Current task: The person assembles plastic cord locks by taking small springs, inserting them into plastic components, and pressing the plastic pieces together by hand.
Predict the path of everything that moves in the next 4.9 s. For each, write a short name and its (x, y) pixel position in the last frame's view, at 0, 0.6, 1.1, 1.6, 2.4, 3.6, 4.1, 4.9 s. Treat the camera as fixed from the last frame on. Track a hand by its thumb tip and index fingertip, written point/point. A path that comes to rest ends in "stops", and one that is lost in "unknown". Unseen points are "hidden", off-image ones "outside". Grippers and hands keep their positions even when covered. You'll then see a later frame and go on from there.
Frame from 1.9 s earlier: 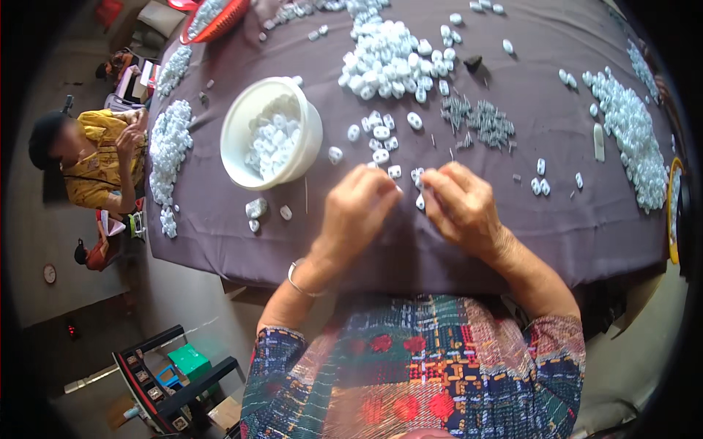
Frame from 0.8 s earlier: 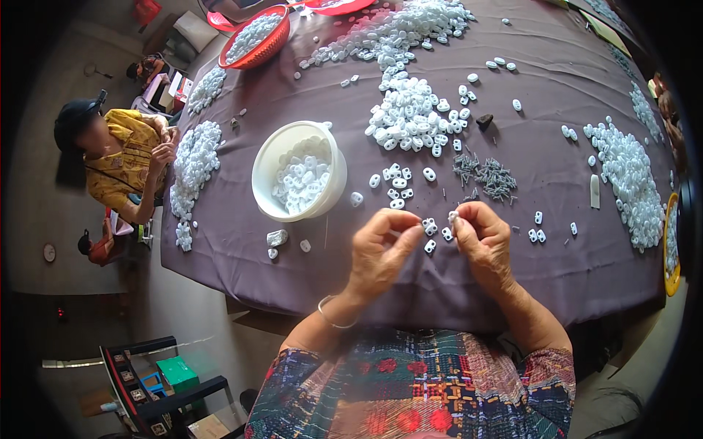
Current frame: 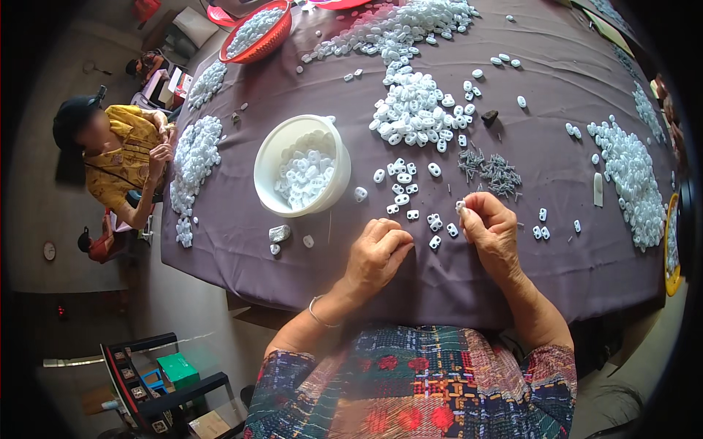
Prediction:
small white plastic cord lock plunger: (460, 206) (469, 195) (470, 195) (469, 198) (469, 195) (468, 196) (461, 195) (467, 193)
left hand: (407, 244)/(407, 238) (436, 220)/(436, 212) (440, 183)/(437, 174) (455, 207)/(453, 198) (458, 212)/(454, 199) (414, 248)/(413, 242) (410, 247)/(411, 242) (416, 242)/(413, 232)
right hand: (462, 208)/(460, 208) (473, 197)/(469, 197) (473, 196)/(470, 200) (473, 198)/(470, 200) (471, 196)/(469, 199) (471, 198)/(467, 200) (462, 198)/(461, 198) (472, 197)/(469, 197)

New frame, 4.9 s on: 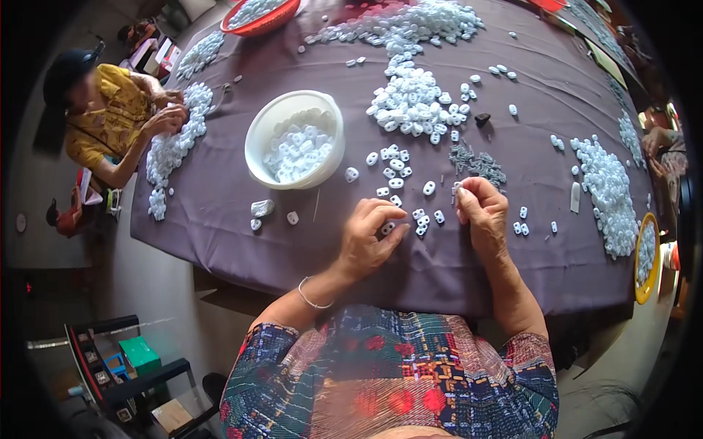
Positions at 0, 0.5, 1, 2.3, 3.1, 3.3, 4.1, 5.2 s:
small white plastic cord lock plunger: (457, 188) (458, 191) (460, 189) (440, 201) (454, 200) (456, 198) hidden (446, 200)
left hand: (403, 229)/(403, 218) (397, 253)/(359, 229) (195, 395)/(152, 399) (430, 278)/(439, 272) (444, 281)/(447, 272) (447, 277)/(446, 272) (432, 281)/(438, 272) (410, 312)/(421, 303)
right hand: (461, 191)/(457, 192) (460, 192)/(457, 194) (460, 191)/(457, 192) (444, 208)/(446, 204) (456, 205)/(456, 206) (457, 203)/(456, 203) (434, 221)/(433, 218) (449, 204)/(449, 203)

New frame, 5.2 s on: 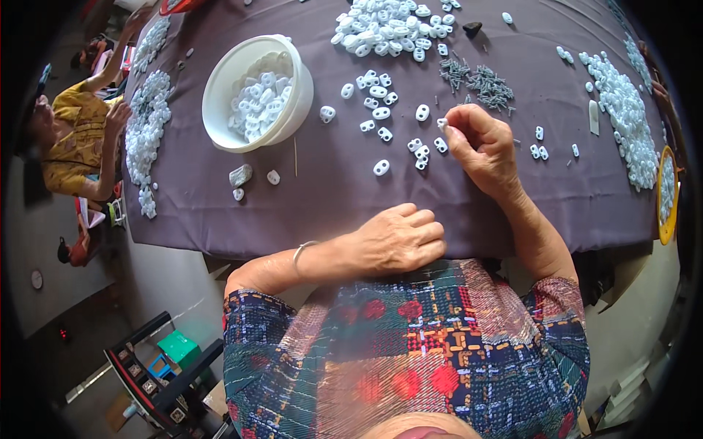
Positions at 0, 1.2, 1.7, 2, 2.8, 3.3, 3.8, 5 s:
small white plastic cord lock plunger: (443, 123) (440, 123) (439, 125) (460, 102) (458, 100) (437, 129) (424, 148) (425, 144)
white oval two-hole cord lock housing: (381, 167) (381, 167) (387, 167) (385, 148) (388, 163) stops
small metal spring: (436, 101) (436, 101) (436, 101) (436, 101) (425, 121) (418, 135) (414, 149) (415, 144)
left hand: (422, 257)/(434, 246) (368, 150)/(364, 140) (380, 172)/(378, 163) (371, 158)/(375, 150) (425, 103)/(419, 95) (415, 145)/(409, 128) (413, 162)/(406, 134) (408, 151)/(404, 136)
right hand: (447, 127)/(447, 126) (445, 128)/(445, 124) (445, 128)/(445, 126) (463, 106)/(459, 109) (461, 104)/(457, 107) (441, 131)/(437, 134) (432, 148)/(427, 151) (429, 147)/(426, 152)

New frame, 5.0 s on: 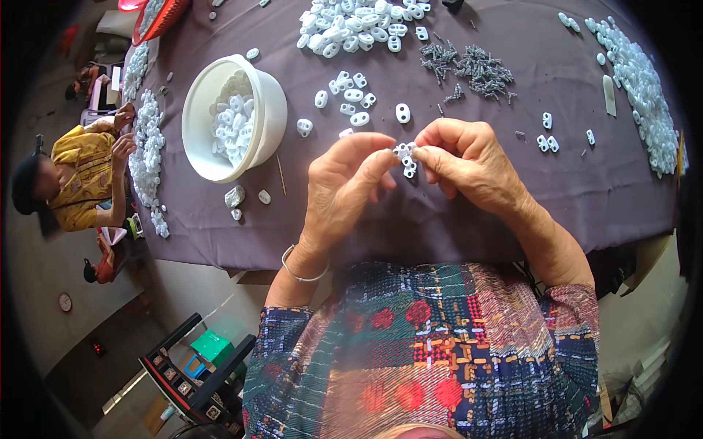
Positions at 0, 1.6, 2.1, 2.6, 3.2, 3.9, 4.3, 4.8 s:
white oval two-hole cord lock housing: (373, 173) (373, 173) (373, 174) (381, 171) (385, 167) (389, 165) (391, 171) (393, 172)
left hand: (393, 159)/(389, 140) (330, 164)/(325, 159) (370, 174)/(364, 163) (377, 173)/(373, 161) (381, 167)/(387, 158) (374, 161)/(384, 150) (376, 166)/(386, 161) (378, 168)/(387, 163)

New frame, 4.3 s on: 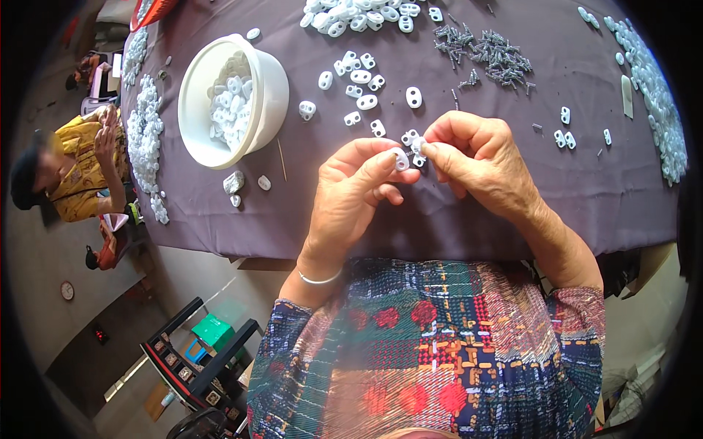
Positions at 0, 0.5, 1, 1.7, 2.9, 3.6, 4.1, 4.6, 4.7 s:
small white plastic cord lock plunger: (418, 145) (418, 146) (415, 154) (414, 154) (414, 159) (415, 167) (413, 171) hidden hidden
white oval two-hole cord lock housing: (400, 159) (401, 161) (405, 163) (409, 162) (413, 167) (417, 175) stops
left hand: (383, 153)/(394, 147) (385, 156)/(394, 150) (391, 160)/(396, 151) (398, 162)/(399, 156) (395, 163)/(396, 157) (402, 175)/(410, 176) stops
right hand: (426, 145)/(426, 149) (426, 148)/(426, 151) (424, 154)/(422, 157) (421, 154)/(420, 160) (420, 178)/(415, 139) (422, 186)/(426, 167) (420, 189)/(418, 162) stops

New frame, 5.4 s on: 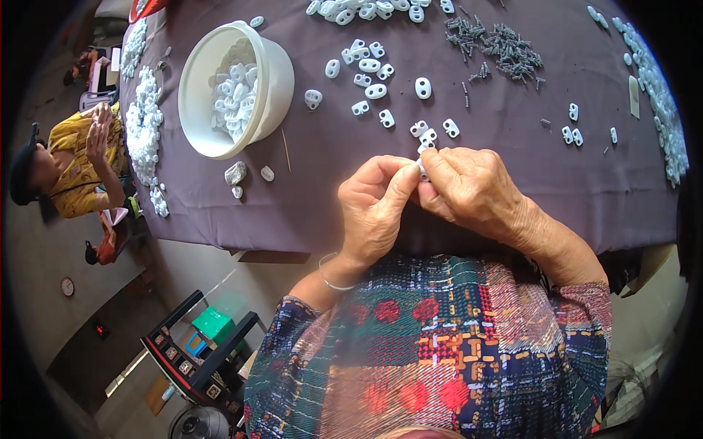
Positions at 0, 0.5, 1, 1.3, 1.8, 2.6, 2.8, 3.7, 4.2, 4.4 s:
small white plastic cord lock plunger: hidden hidden (417, 158) (422, 162) (420, 161) (431, 137) (428, 142) (422, 151) (436, 136) (434, 139)
white oval two-hole cord lock housing: (422, 169) (420, 167) (419, 165) (421, 168) (418, 167) (426, 141) (425, 146) (419, 153) (378, 147) (378, 154)
left hand: (412, 169)/(415, 166) (411, 168)/(414, 165) (408, 163)/(413, 163) (405, 164)/(413, 167) (412, 163)/(414, 166) (410, 162)/(406, 150) (414, 161)/(412, 155) (408, 165)/(405, 161) (373, 151)/(362, 137) (379, 161)/(370, 149)
right hand: (426, 181)/(426, 157) (423, 180)/(437, 175) (424, 182)/(423, 160) (426, 163)/(428, 165) (425, 159)/(425, 167) (439, 136)/(438, 147) (431, 144)/(431, 154) (425, 155)/(425, 157) (438, 136)/(438, 140) (437, 140)/(434, 141)

